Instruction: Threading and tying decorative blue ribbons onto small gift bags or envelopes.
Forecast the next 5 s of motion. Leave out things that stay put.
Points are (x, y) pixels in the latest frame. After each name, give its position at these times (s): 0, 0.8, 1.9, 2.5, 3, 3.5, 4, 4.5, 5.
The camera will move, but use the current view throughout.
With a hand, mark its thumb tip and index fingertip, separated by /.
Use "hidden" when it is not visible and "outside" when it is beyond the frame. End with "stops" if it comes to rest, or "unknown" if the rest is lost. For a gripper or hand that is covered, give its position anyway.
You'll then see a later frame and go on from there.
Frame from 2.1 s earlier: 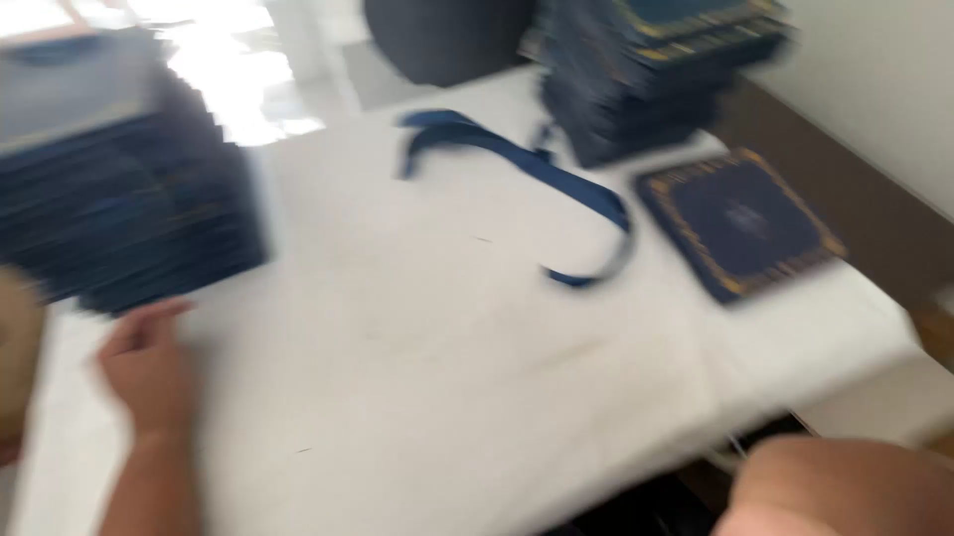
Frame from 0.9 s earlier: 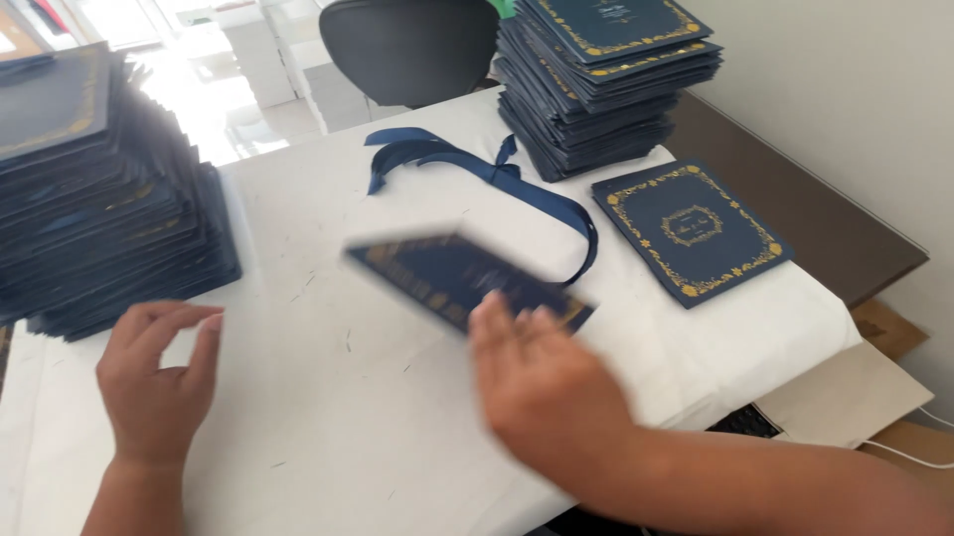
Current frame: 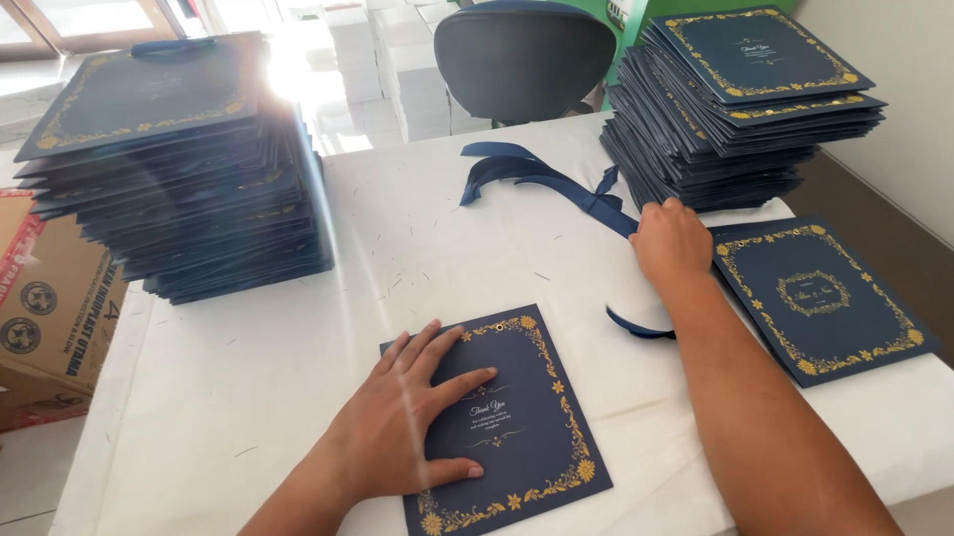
blue satin ribbon: (641, 238) (492, 350) (493, 354) (452, 354) (454, 351) (464, 352) (465, 360) (467, 359) (476, 359)
left hand: (485, 475)/(493, 371) (451, 374)/(452, 380) (451, 363)/(442, 330) (431, 350)/(434, 316) (447, 363)/(442, 333) (445, 356)/(451, 348) (447, 359)/(453, 351) (441, 368)/(448, 356) (445, 364)/(444, 344)
right hand: (635, 238)/(648, 232) (525, 321)/(540, 319) (468, 363)/(455, 320) (458, 366)/(452, 354) (461, 348)/(456, 358) (464, 350)/(462, 355) (465, 353)/(457, 357) (465, 343)/(452, 360) (462, 355)/(454, 357)

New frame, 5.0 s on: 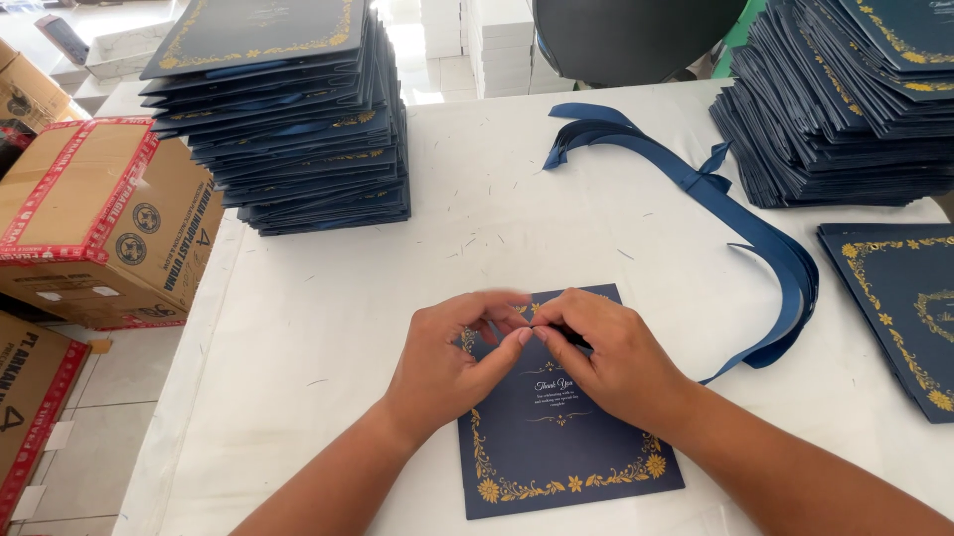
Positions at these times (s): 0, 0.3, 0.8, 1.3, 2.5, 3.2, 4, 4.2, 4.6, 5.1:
navy gift bag with gold border: (562, 400) (562, 400) (562, 403) (553, 431) (550, 451) (551, 456) (554, 458) (558, 464) (548, 458) (639, 433)
blue satin ribbon: (558, 332) (562, 334) (582, 321) (580, 323) (552, 352) (548, 357) (563, 335) (535, 325) (421, 301) (466, 287)
left hand: (527, 332)/(527, 311) (524, 335)/(531, 329) (527, 369)/(515, 299) (514, 362)/(495, 338) (517, 355)/(505, 361) (521, 353)/(512, 313) (523, 334)/(524, 302) (566, 363)/(557, 342) (343, 225)/(384, 223) (347, 218)/(372, 205)
right hand: (542, 326)/(533, 327) (543, 327)/(536, 326) (556, 311)/(556, 316) (558, 321)/(562, 324) (539, 350)/(545, 355) (526, 359)/(536, 344) (611, 312)/(598, 305) (548, 315)/(542, 297) (504, 414)/(498, 324) (598, 422)/(596, 291)

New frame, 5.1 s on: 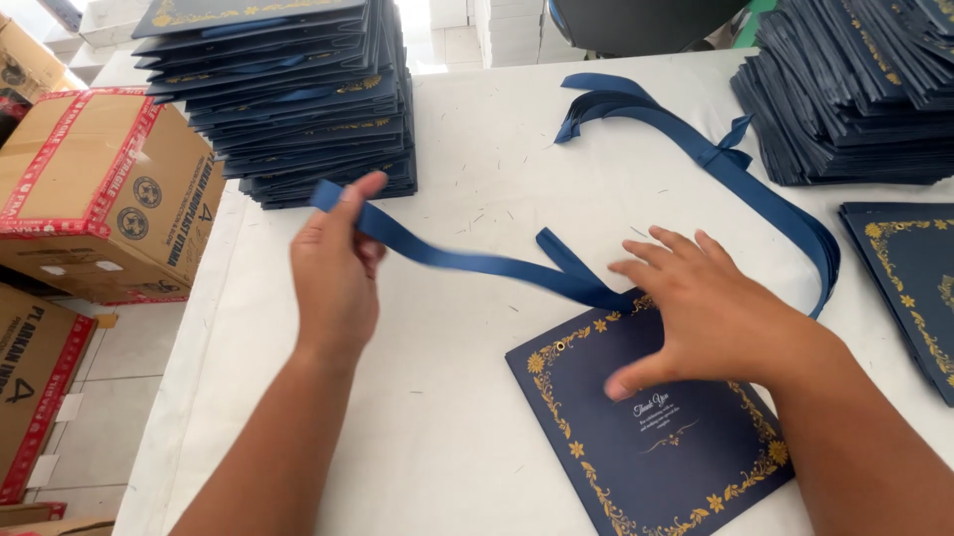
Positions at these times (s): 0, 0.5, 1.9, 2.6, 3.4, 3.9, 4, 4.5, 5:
navy gift bag with gold border: (651, 414) (647, 407) (647, 407) (647, 407) (647, 407) (643, 406) (643, 406) (629, 406) (623, 416)
blue satin ribbon: (477, 264) (604, 282) (595, 270) (595, 269) (599, 264) (608, 266) (615, 266) (622, 261) (612, 278)
left hand: (354, 190)/(380, 177) (554, 329)/(556, 329) (536, 309)/(544, 294) (528, 316)/(538, 312) (539, 313)/(546, 306) (555, 362)/(540, 342) (551, 352)/(538, 338) (519, 328)/(552, 336) (526, 359)/(535, 358)
right hand: (609, 402)/(610, 270) (550, 333)/(523, 288) (559, 302)/(555, 306) (562, 312)/(558, 317) (556, 307)/(557, 309) (573, 334)/(577, 341) (569, 336)/(578, 347) (559, 330)/(574, 342) (554, 366)/(569, 377)

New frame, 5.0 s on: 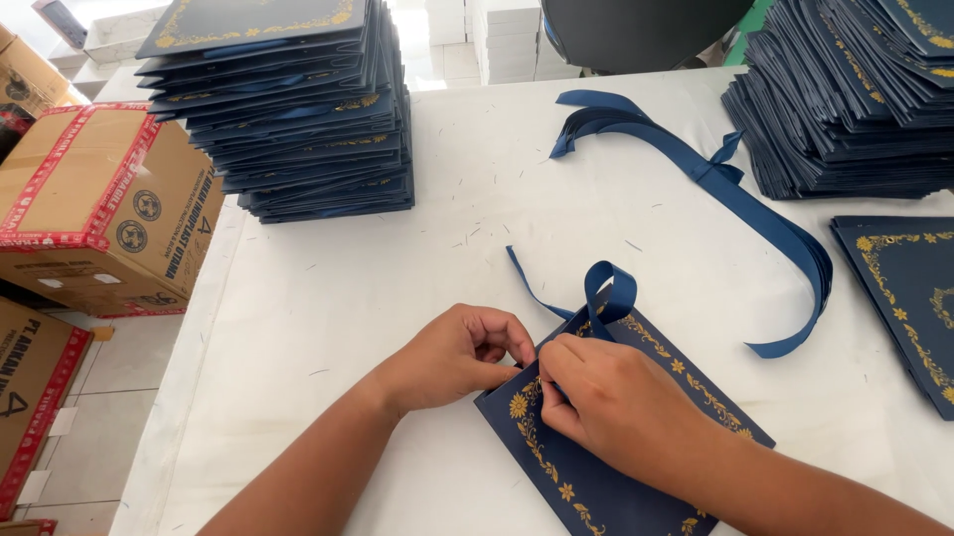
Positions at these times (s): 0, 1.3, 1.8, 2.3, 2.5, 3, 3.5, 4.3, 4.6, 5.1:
navy gift bag with gold border: (619, 429) (625, 440) (640, 441) (591, 467) (590, 460) (575, 446) stops
blue satin ribbon: (607, 290) (501, 350) (557, 344) (540, 353) (562, 355) (553, 368) (546, 371) (543, 366) (543, 365) (539, 358)
left hand: (522, 372)/(530, 370) (417, 270)/(410, 256) (528, 449)/(524, 365) (540, 397)/(535, 339) (570, 422)/(557, 352) (532, 324)/(511, 321) (489, 332)/(478, 341) (495, 312)/(482, 317) (491, 290)/(483, 303) (502, 253)/(486, 245)
right hand: (549, 378)/(565, 390) (518, 459)/(543, 369) (618, 332)/(589, 311) (583, 334)/(597, 339) (576, 322)/(592, 333) (583, 275)/(606, 314) (578, 312)/(592, 333) (580, 286)/(579, 306) (586, 276)/(580, 278) (559, 242)/(558, 242)

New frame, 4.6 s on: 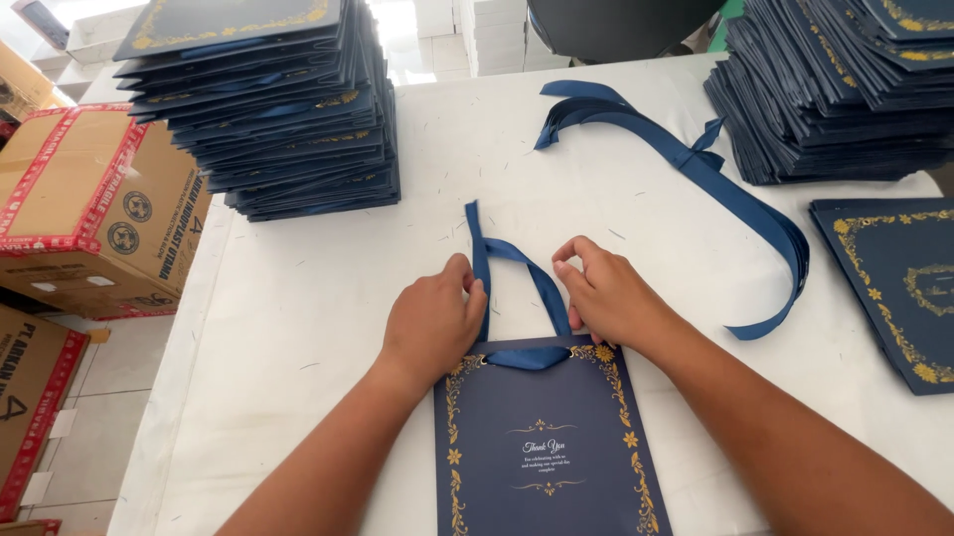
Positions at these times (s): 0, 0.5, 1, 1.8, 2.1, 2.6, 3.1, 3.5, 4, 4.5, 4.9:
blue satin ribbon: (526, 354) (523, 348) (520, 295) (526, 295) (526, 292) (520, 292) (520, 293) (519, 293) (507, 278) (492, 238) (475, 286)
left hand: (474, 283)/(466, 296) (484, 246)/(469, 239) (491, 213)/(494, 208) (504, 229)/(512, 207) (480, 210)/(490, 183) (498, 234)/(507, 211) (509, 242)/(508, 226) (493, 222)/(494, 228) (457, 194)/(470, 200) (472, 225)/(465, 192) (464, 299)/(491, 232)
right hand: (565, 266)/(561, 269) (540, 234)/(540, 234) (519, 220)/(514, 221) (515, 215)/(505, 220) (515, 216)/(507, 227) (500, 225)/(497, 244) (493, 238)/(493, 256) (489, 262)/(499, 231) (505, 246)/(501, 251) (497, 241)/(498, 241) (475, 278)/(482, 294)

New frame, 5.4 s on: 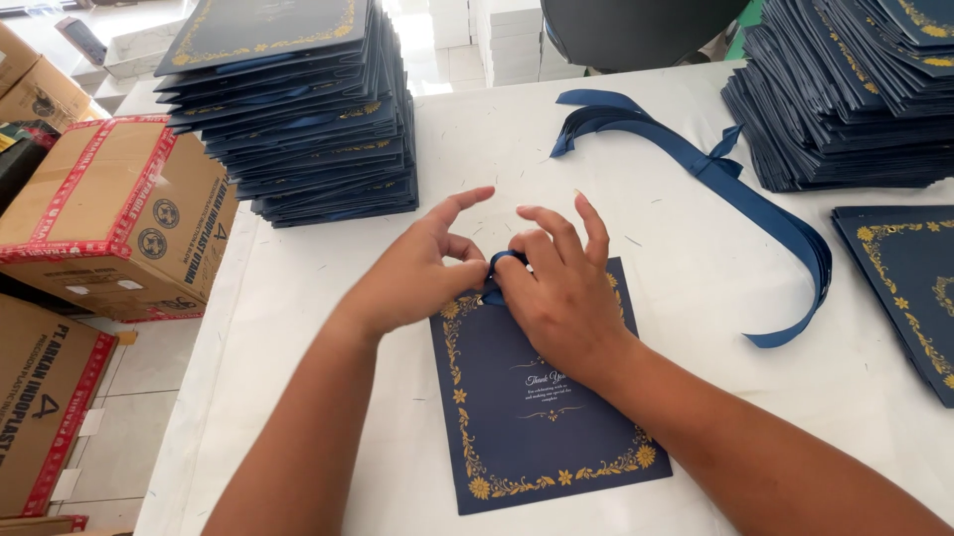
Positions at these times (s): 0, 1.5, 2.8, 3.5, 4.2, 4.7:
blue satin ribbon: (499, 274) (515, 282) (532, 274) (524, 273) (520, 280) (524, 283)
left hand: (484, 280)/(491, 193) (505, 274)/(510, 179) (531, 245)/(532, 233) (509, 238)/(512, 240) (500, 252)/(504, 250) (513, 252)/(520, 253)
right hand: (499, 262)/(512, 276) (511, 270)/(515, 233) (540, 240)/(543, 240) (529, 244)/(533, 237) (523, 258)/(526, 251) (515, 256)/(516, 247)

